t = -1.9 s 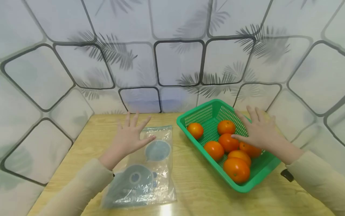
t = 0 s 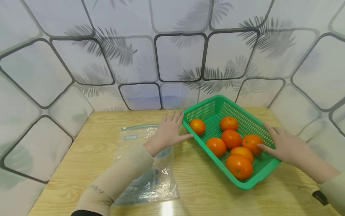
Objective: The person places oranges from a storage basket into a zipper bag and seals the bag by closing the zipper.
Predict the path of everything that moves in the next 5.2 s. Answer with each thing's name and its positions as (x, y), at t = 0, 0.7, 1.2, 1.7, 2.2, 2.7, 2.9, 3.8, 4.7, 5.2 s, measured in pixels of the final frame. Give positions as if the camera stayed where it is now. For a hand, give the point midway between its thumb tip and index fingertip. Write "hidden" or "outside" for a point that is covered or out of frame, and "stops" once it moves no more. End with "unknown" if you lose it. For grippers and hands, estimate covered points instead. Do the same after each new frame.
green plastic basket: (231, 140) (231, 139) (228, 137) (228, 134) (226, 132) stops
right hand: (261, 134) (262, 137) (261, 138) (261, 139) (257, 140) (258, 140) (258, 140) (244, 127) (215, 116) (199, 113)

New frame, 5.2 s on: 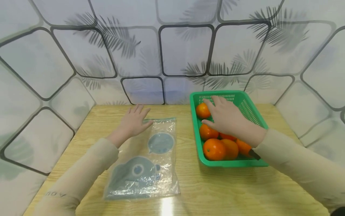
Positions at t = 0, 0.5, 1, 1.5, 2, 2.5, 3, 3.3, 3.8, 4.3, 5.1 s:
clear zipper bag with blue print: (146, 157) (146, 157) (146, 157) (146, 157) (146, 157) (139, 157) (139, 156) (135, 159) (135, 155) (133, 154) (126, 143)
left hand: (151, 115) (139, 117) (133, 119) (129, 122) (127, 123) (127, 125) (129, 131) (129, 131) (135, 127) (140, 117) (148, 106)
right hand: (204, 110) (185, 109) (172, 108) (165, 115) (164, 117) (164, 121) (170, 129) (171, 129) (164, 121) (154, 114) (152, 110)

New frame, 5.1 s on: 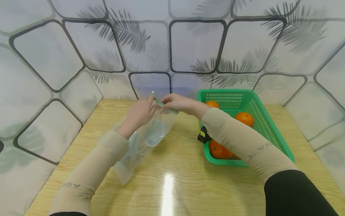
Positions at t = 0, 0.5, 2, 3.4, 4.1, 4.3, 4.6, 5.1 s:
clear zipper bag with blue print: (144, 138) (145, 133) (155, 121) (157, 123) (158, 123) (159, 123) (160, 123) (160, 120)
left hand: (155, 102) (164, 101) (173, 95) (178, 102) (177, 103) (176, 104) (175, 104) (174, 98)
right hand: (159, 106) (164, 100) (174, 96) (176, 100) (178, 97) (178, 98) (179, 98) (185, 98)

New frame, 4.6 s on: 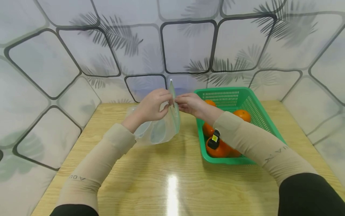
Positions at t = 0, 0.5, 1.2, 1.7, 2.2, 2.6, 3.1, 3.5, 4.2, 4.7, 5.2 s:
left hand: (170, 105) (168, 99) (164, 96) (165, 96) (165, 97) (164, 98) (167, 99) (167, 100) (165, 100) stops
right hand: (174, 99) (180, 98) (188, 100) (192, 103) (192, 102) (193, 105) (191, 101) (196, 95) (204, 100) (205, 103) (207, 106)

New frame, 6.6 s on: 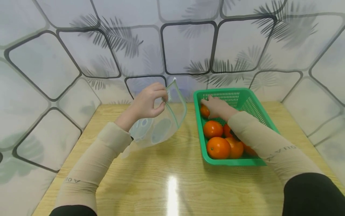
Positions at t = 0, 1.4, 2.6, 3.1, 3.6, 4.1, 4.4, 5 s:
small orange: (206, 110) (208, 103) (199, 97) (192, 99) (189, 102) (183, 115) (142, 137) (137, 141)
left hand: (165, 102) (167, 101) (170, 101) (171, 100) (171, 100) (169, 97) (167, 95) (165, 94)
right hand: (205, 110) (206, 106) (197, 101) (191, 103) (188, 105) (187, 105) (188, 105) (193, 104)

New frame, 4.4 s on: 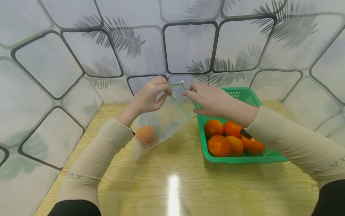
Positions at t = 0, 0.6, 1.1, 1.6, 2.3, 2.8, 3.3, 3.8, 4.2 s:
right hand: (189, 104) (194, 103) (203, 105) (211, 105) (221, 109) (229, 109) (238, 112) (239, 115) (238, 119)

